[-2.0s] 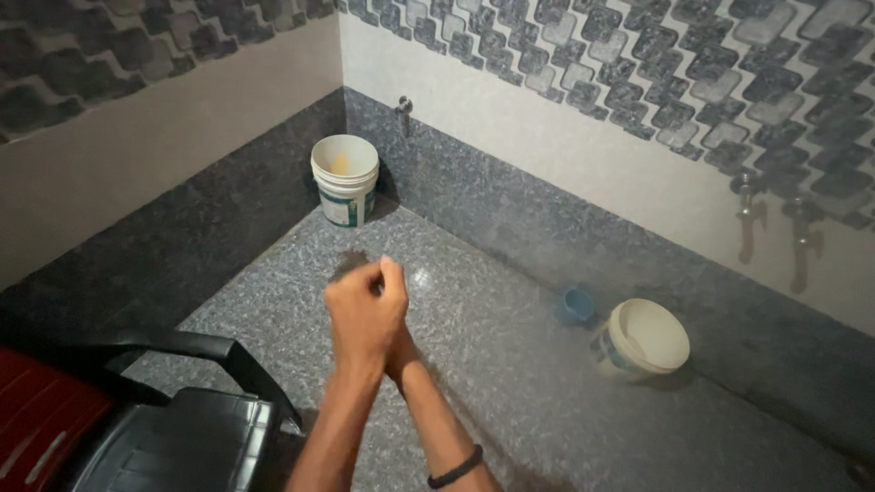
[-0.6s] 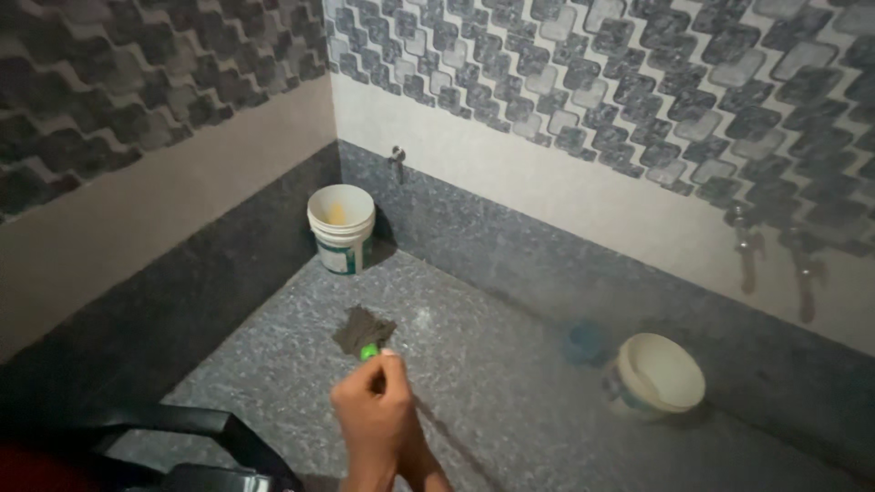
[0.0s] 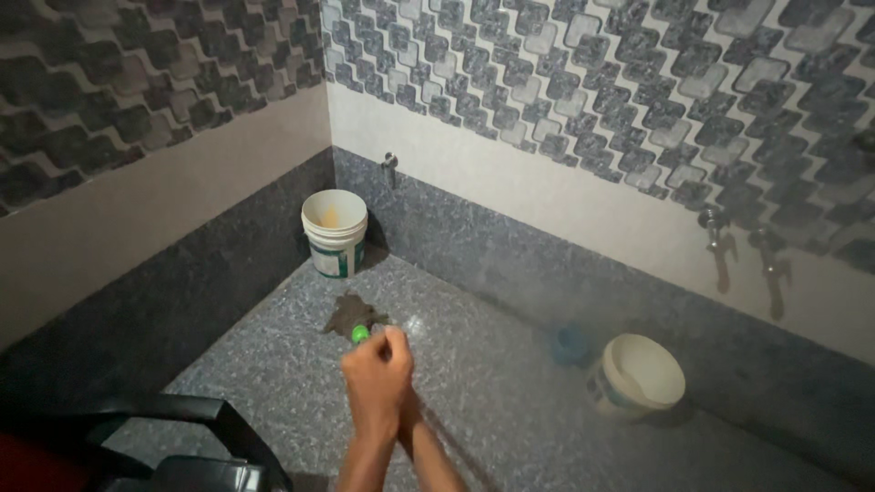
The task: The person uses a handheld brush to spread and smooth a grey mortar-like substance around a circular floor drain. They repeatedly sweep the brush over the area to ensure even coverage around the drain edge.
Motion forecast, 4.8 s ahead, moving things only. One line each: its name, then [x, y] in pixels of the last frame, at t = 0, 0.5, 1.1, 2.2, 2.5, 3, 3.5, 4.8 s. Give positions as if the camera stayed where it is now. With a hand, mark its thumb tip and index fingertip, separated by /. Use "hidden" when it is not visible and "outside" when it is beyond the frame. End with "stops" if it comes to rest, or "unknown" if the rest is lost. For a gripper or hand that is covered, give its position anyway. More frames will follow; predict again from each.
grey string mop with green connector: [360, 333] [357, 324] [361, 328] [364, 335] [363, 337] [368, 350] [355, 301] [347, 336]
left hand: [392, 327]/[396, 341] [391, 311]/[393, 339] [375, 374]/[365, 366] [394, 393]/[420, 398] [382, 396]/[414, 401] [334, 309]/[356, 314] [391, 298]/[379, 325] [362, 331]/[364, 369]
right hand: [377, 361]/[363, 358] [369, 361]/[362, 358] [366, 323]/[378, 336] [374, 281]/[381, 301] [392, 274]/[403, 293] [356, 289]/[373, 309] [360, 329]/[344, 332] [356, 358]/[341, 378]

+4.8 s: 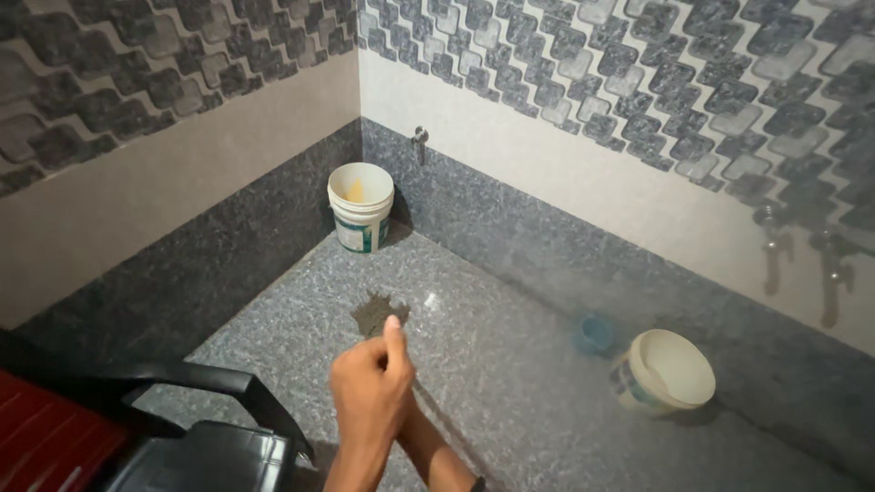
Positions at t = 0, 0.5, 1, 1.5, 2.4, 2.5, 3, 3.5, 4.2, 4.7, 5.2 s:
grey string mop with green connector: [379, 323] [386, 316] [389, 341] [393, 370] [385, 332] [384, 327] [380, 306] [364, 319] [390, 316] [392, 328] [384, 333]
left hand: [399, 323]/[397, 361] [399, 316]/[396, 338] [427, 284]/[423, 319] [484, 328]/[474, 355] [405, 227]/[427, 271] [393, 268]/[403, 304] [390, 308]/[390, 341] [439, 283]/[435, 309] [429, 312]/[428, 333] [419, 336]/[423, 358] [426, 339]/[427, 357]
right hand: [384, 342]/[369, 362] [380, 338]/[362, 343] [386, 339]/[388, 327] [411, 359]/[408, 352] [388, 314]/[381, 300] [376, 332]/[367, 317] [362, 350]/[356, 342] [411, 308]/[392, 312] [400, 348]/[389, 348] [393, 351]/[392, 346] [390, 352]/[387, 350]

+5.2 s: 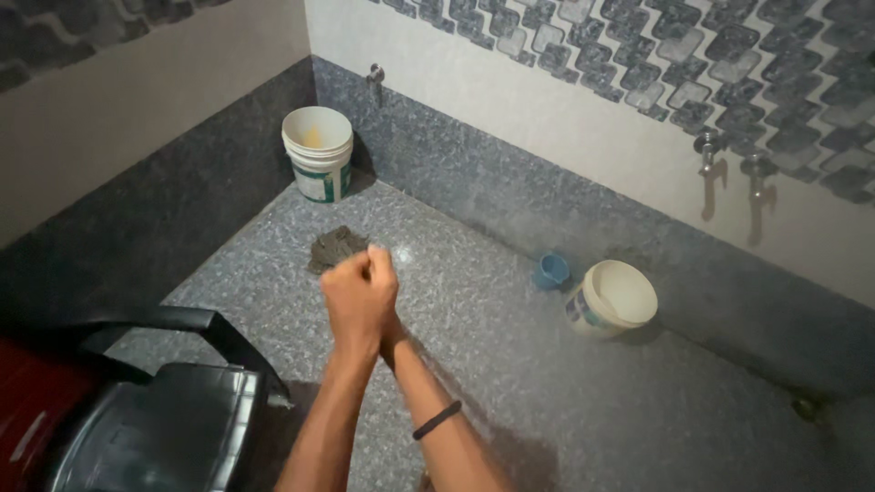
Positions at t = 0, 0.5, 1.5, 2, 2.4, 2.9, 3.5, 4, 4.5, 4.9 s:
grey string mop with green connector: [339, 254] [332, 265] [319, 284] [323, 268] [317, 270] [299, 283] [292, 264] [320, 229] [304, 232] [347, 234]
left hand: [375, 247]/[379, 267] [342, 215]/[351, 243] [442, 231]/[426, 247] [464, 299]/[446, 292] [456, 309]/[437, 306] [417, 316]/[402, 312] [382, 139]/[388, 159] [325, 232]/[328, 247] [358, 170]/[360, 195] [390, 219]/[389, 238]
right hand: [350, 279]/[347, 278] [321, 270]/[316, 262] [364, 256]/[361, 254] [437, 304]/[439, 310] [294, 262]/[276, 254] [389, 234]/[367, 230] [346, 199]/[337, 187] [323, 256]/[321, 244] [338, 223]/[335, 217] [370, 258]/[364, 253]

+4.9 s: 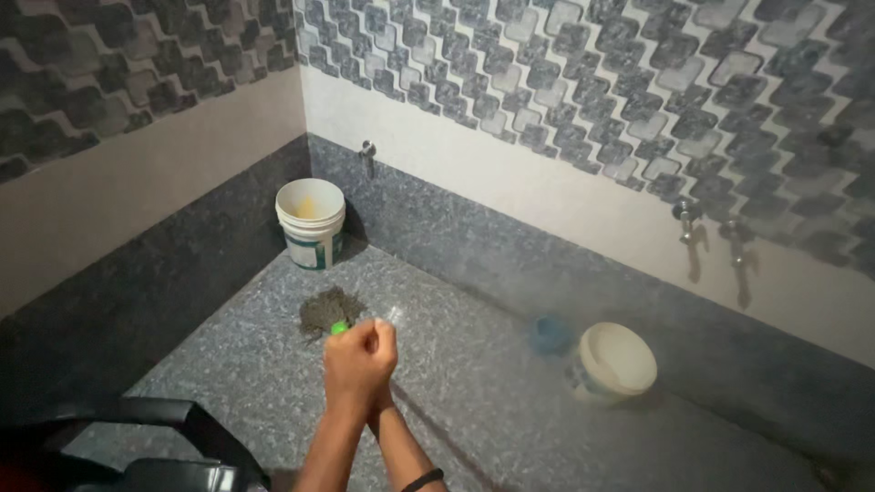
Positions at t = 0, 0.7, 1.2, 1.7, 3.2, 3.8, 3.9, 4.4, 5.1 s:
grey string mop with green connector: [339, 328] [343, 338] [305, 354] [339, 357] hidden [341, 344] [331, 335] [339, 332] [318, 331]
left hand: [382, 321]/[381, 339] [357, 347]/[350, 370] [369, 290]/[371, 311] [375, 349]/[363, 372] [368, 308]/[367, 330] [377, 360]/[368, 384] [381, 336]/[374, 359] [353, 350]/[351, 377] [365, 323]/[365, 349]
right hand: [361, 347]/[356, 342] [357, 361]/[355, 374] [347, 322]/[336, 326] [370, 335]/[359, 349] [333, 352]/[324, 353] [362, 360]/[344, 373] [371, 342]/[351, 358] [342, 364]/[333, 357] [333, 363]/[329, 351]

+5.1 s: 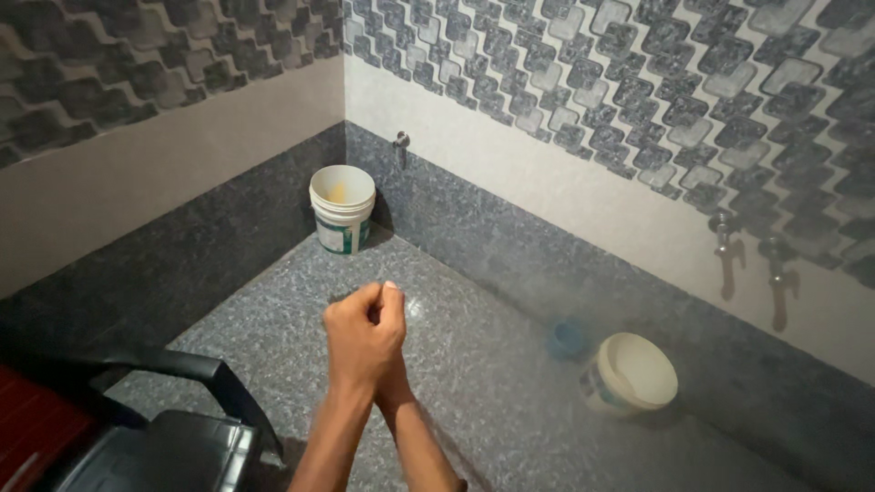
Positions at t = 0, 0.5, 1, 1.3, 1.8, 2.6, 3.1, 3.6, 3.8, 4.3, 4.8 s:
grey string mop with green connector: [344, 295] [363, 305] [367, 310] [366, 300] [367, 300] [337, 306] [359, 318] [347, 301] [358, 314] [356, 307] [354, 299]
left hand: [390, 288]/[387, 314] [396, 334]/[386, 353] [390, 311]/[377, 327] [397, 324]/[372, 344] [393, 309]/[382, 328] [397, 291]/[385, 313] [399, 322]/[387, 345] [412, 305]/[396, 327] [396, 325]/[392, 343] [359, 241]/[367, 263] [397, 287]/[396, 305]
right hand: [355, 329]/[352, 318] [372, 343]/[363, 337] [376, 324]/[360, 308] [382, 333]/[363, 333] [368, 336]/[359, 334] [385, 322]/[362, 336] [386, 347]/[367, 354] [363, 333]/[345, 340] [372, 354]/[357, 358] [349, 296]/[339, 299] [389, 308]/[375, 315]

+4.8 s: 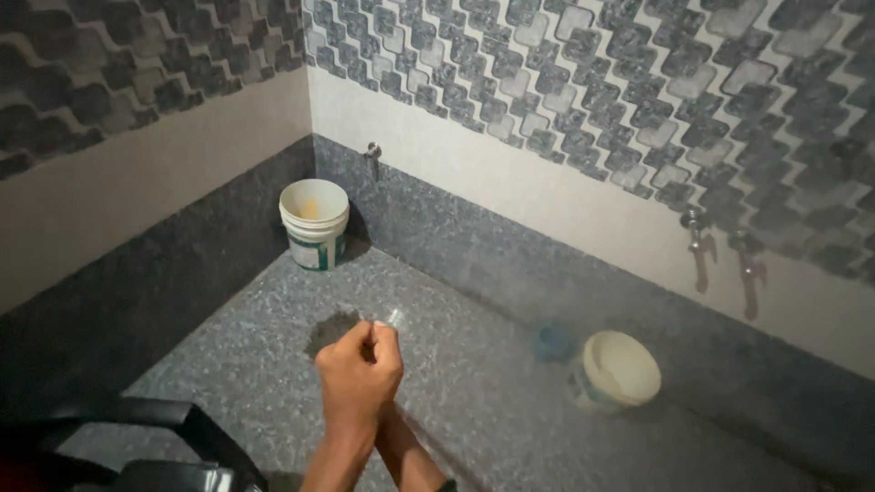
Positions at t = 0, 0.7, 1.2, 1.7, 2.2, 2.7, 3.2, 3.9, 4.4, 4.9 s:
grey string mop with green connector: [335, 335] [319, 324] [310, 317] [326, 318] [342, 320] [357, 322] [347, 309] [335, 313] [353, 322] [342, 312]
left hand: [381, 325]/[381, 343] [361, 272]/[364, 288] [372, 271]/[372, 280] [353, 286]/[353, 305] [363, 239]/[363, 255] [374, 338]/[373, 353] [385, 307]/[388, 326] [354, 317]/[358, 335] [357, 372]/[358, 385] [381, 308]/[378, 328]
right hand: [374, 336]/[360, 345] [348, 312]/[343, 306] [367, 276]/[348, 283] [325, 328]/[327, 322] [338, 299]/[323, 307] [348, 344]/[349, 345] [362, 329]/[349, 327] [322, 373]/[326, 350] [343, 356]/[338, 345] [353, 350]/[345, 341]

